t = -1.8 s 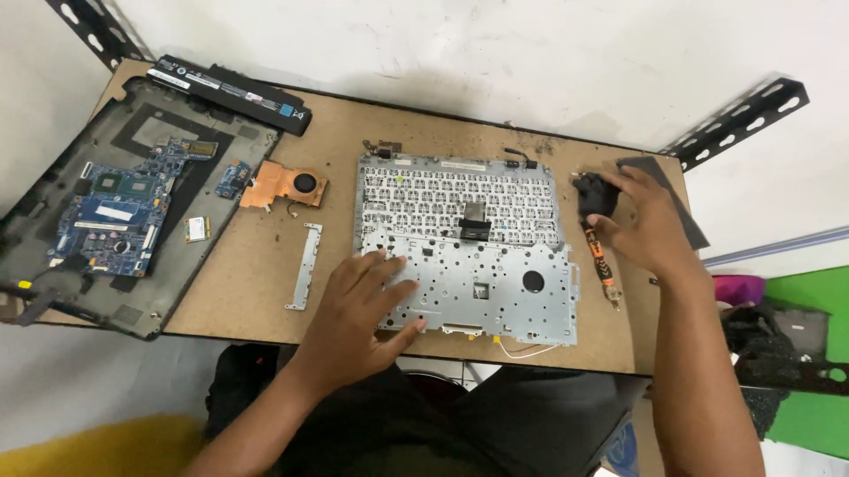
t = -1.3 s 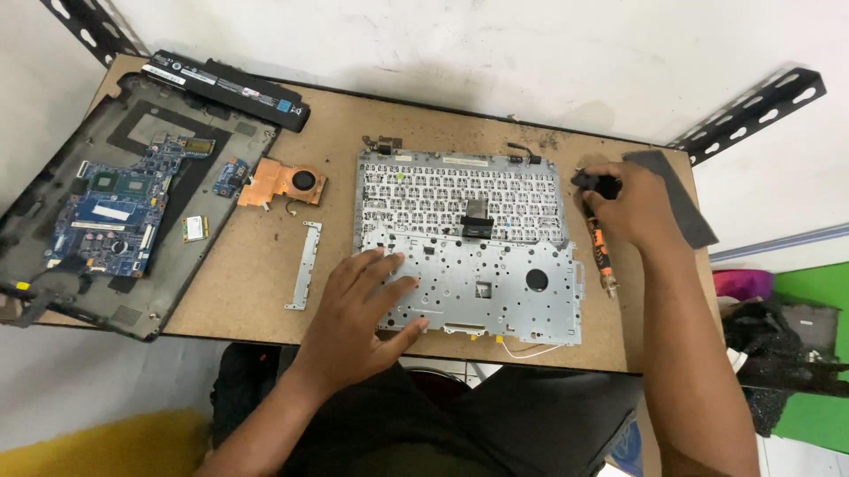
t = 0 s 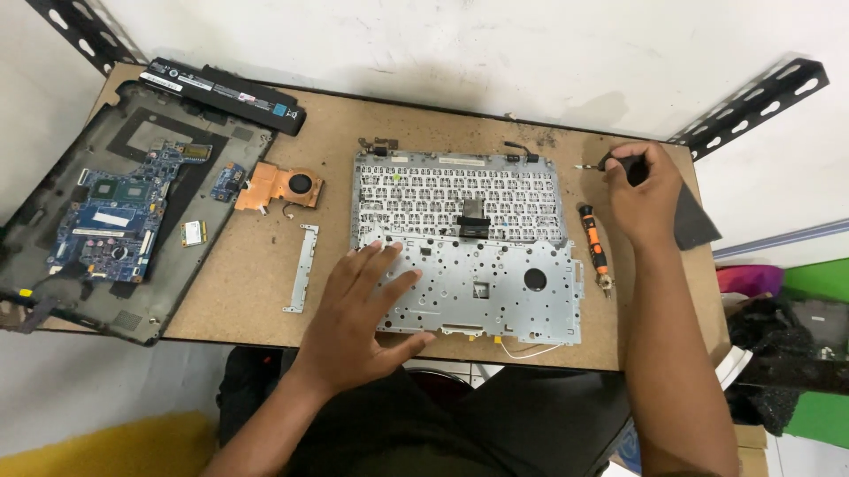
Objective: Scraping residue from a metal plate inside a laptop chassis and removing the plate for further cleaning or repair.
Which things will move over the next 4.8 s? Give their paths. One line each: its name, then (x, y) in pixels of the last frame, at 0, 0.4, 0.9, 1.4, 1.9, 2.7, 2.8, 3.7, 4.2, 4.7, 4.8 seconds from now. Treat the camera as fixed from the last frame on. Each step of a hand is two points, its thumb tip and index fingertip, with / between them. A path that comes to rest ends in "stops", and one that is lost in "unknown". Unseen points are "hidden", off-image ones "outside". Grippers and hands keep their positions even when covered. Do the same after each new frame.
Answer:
black cleaning cloth: (629, 168) (581, 145) (445, 145) (459, 144) (468, 142) (464, 146) (459, 148) (432, 131) (422, 137) (429, 136) (431, 135)
left hand: (436, 343)/(423, 275) (437, 360)/(431, 279) (422, 336)/(419, 279) stops
right hand: (609, 162)/(611, 156) (574, 147)/(568, 131) (437, 157)/(433, 146) (455, 157)/(447, 146) (468, 153)/(453, 138) (476, 156)/(457, 149) (459, 161)/(448, 150) (430, 149)/(427, 133) (425, 149)/(418, 139) (428, 153)/(420, 128) (431, 153)/(420, 127)

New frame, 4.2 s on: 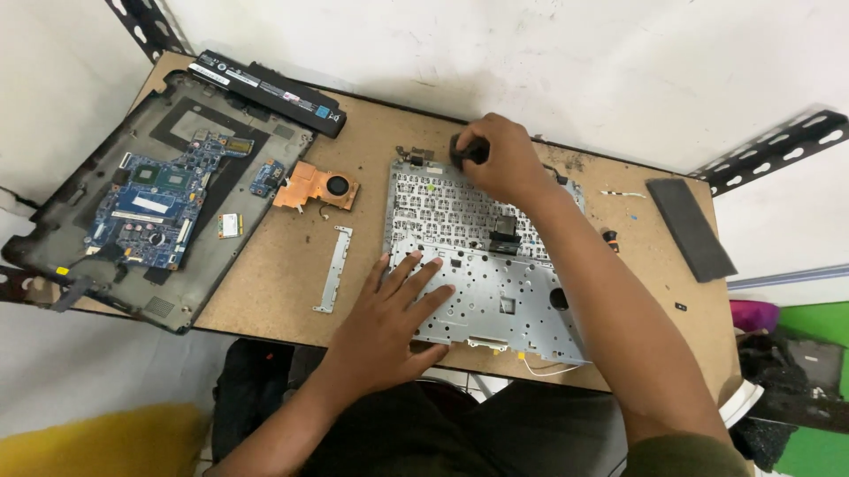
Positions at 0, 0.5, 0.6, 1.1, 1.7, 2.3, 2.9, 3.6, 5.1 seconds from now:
black cleaning cloth: (468, 151) (474, 151) (475, 150) (465, 146) (446, 147) (461, 137) (467, 147) (463, 141) (452, 152)
right hand: (466, 163)/(460, 152) (467, 166)/(461, 142) (470, 167)/(460, 140) (450, 161)/(451, 151) (444, 159)/(429, 156) (462, 149)/(448, 143) (462, 165)/(452, 164) (458, 155)/(446, 147) (444, 167)/(434, 155)

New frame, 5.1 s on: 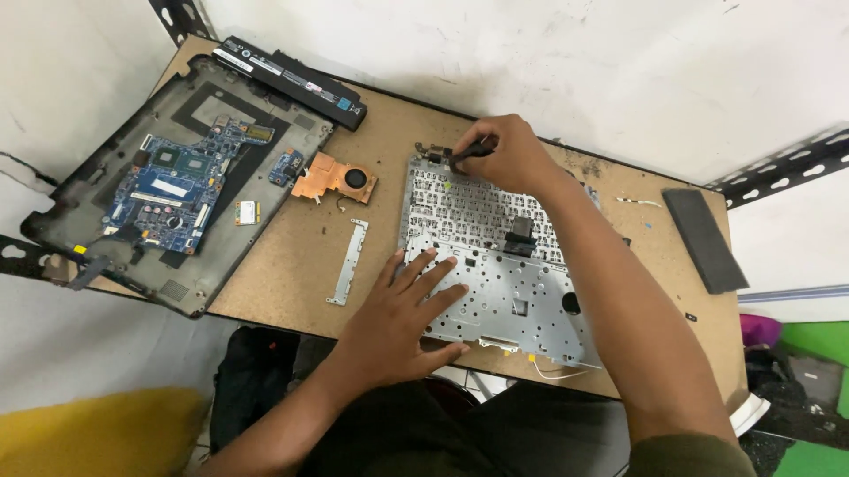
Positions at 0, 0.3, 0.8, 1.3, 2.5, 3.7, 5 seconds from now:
black cleaning cloth: (474, 151) (472, 146) (468, 148) (466, 144) (452, 127) (561, 174) (600, 182)
right hand: (464, 166)/(455, 153) (462, 161)/(453, 148) (461, 158)/(455, 147) (456, 156)/(455, 138) (446, 137)/(439, 118) (549, 181)/(555, 174) (592, 183)/(603, 177)

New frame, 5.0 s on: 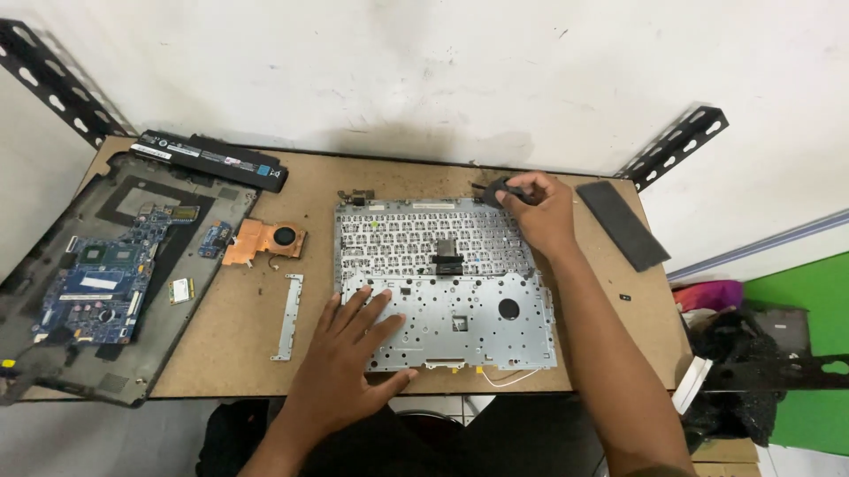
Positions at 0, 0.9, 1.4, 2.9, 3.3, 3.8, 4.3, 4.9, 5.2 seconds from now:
black cleaning cloth: (505, 192) (497, 187) (499, 190) (512, 196) (530, 189) (528, 192) (536, 194) (549, 195) (554, 191)
right hand: (499, 195)/(506, 187) (495, 195)/(506, 189) (497, 195)/(508, 193) (510, 203)/(522, 205) (520, 189)/(529, 195) (523, 197)/(538, 203) (532, 198)/(550, 205) (542, 196)/(561, 203) (544, 193)/(561, 200)

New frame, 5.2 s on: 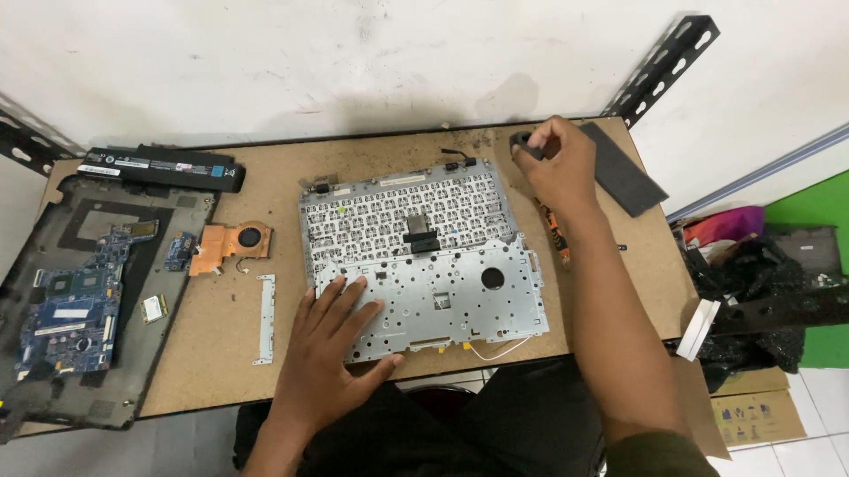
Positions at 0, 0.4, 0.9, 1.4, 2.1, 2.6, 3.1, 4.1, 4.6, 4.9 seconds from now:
black cleaning cloth: (525, 144) (507, 186) (525, 153) (502, 159) (498, 152) (477, 158) (470, 146) (454, 160) stops
right hand: (516, 148)/(534, 153) (499, 188)/(515, 188) (515, 158)/(535, 161) (497, 165)/(517, 166) (500, 164)/(506, 149) (475, 167)/(480, 160) (480, 156)/(478, 152) (466, 170)/(462, 166) (465, 166)/(461, 162) (460, 164)/(461, 159)

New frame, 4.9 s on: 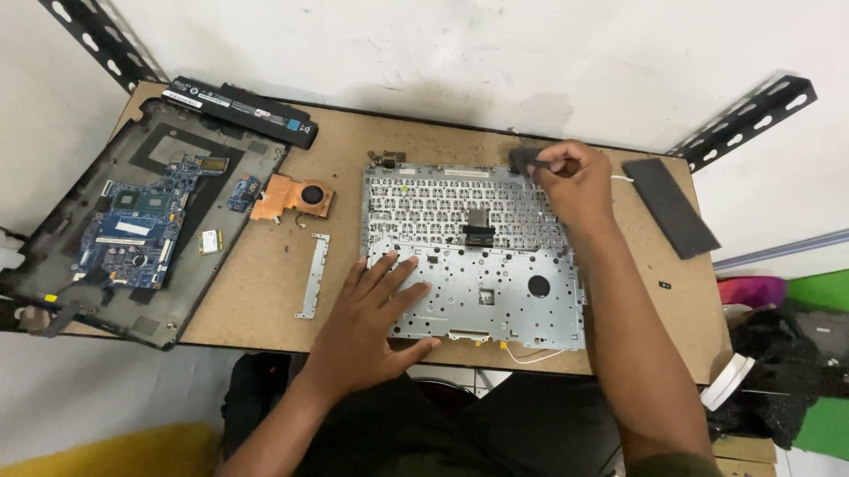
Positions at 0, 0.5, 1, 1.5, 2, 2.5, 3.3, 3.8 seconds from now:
black cleaning cloth: (527, 160) (513, 153) (514, 151) (507, 161) (481, 166) (483, 160) (479, 151) (469, 168)
right hand: (531, 169)/(536, 164) (517, 164)/(514, 147) (519, 164)/(515, 149) (513, 168)/(510, 156) (494, 175)/(487, 164) (495, 171)/(488, 156) (493, 161)/(479, 160) (483, 181)/(468, 176)

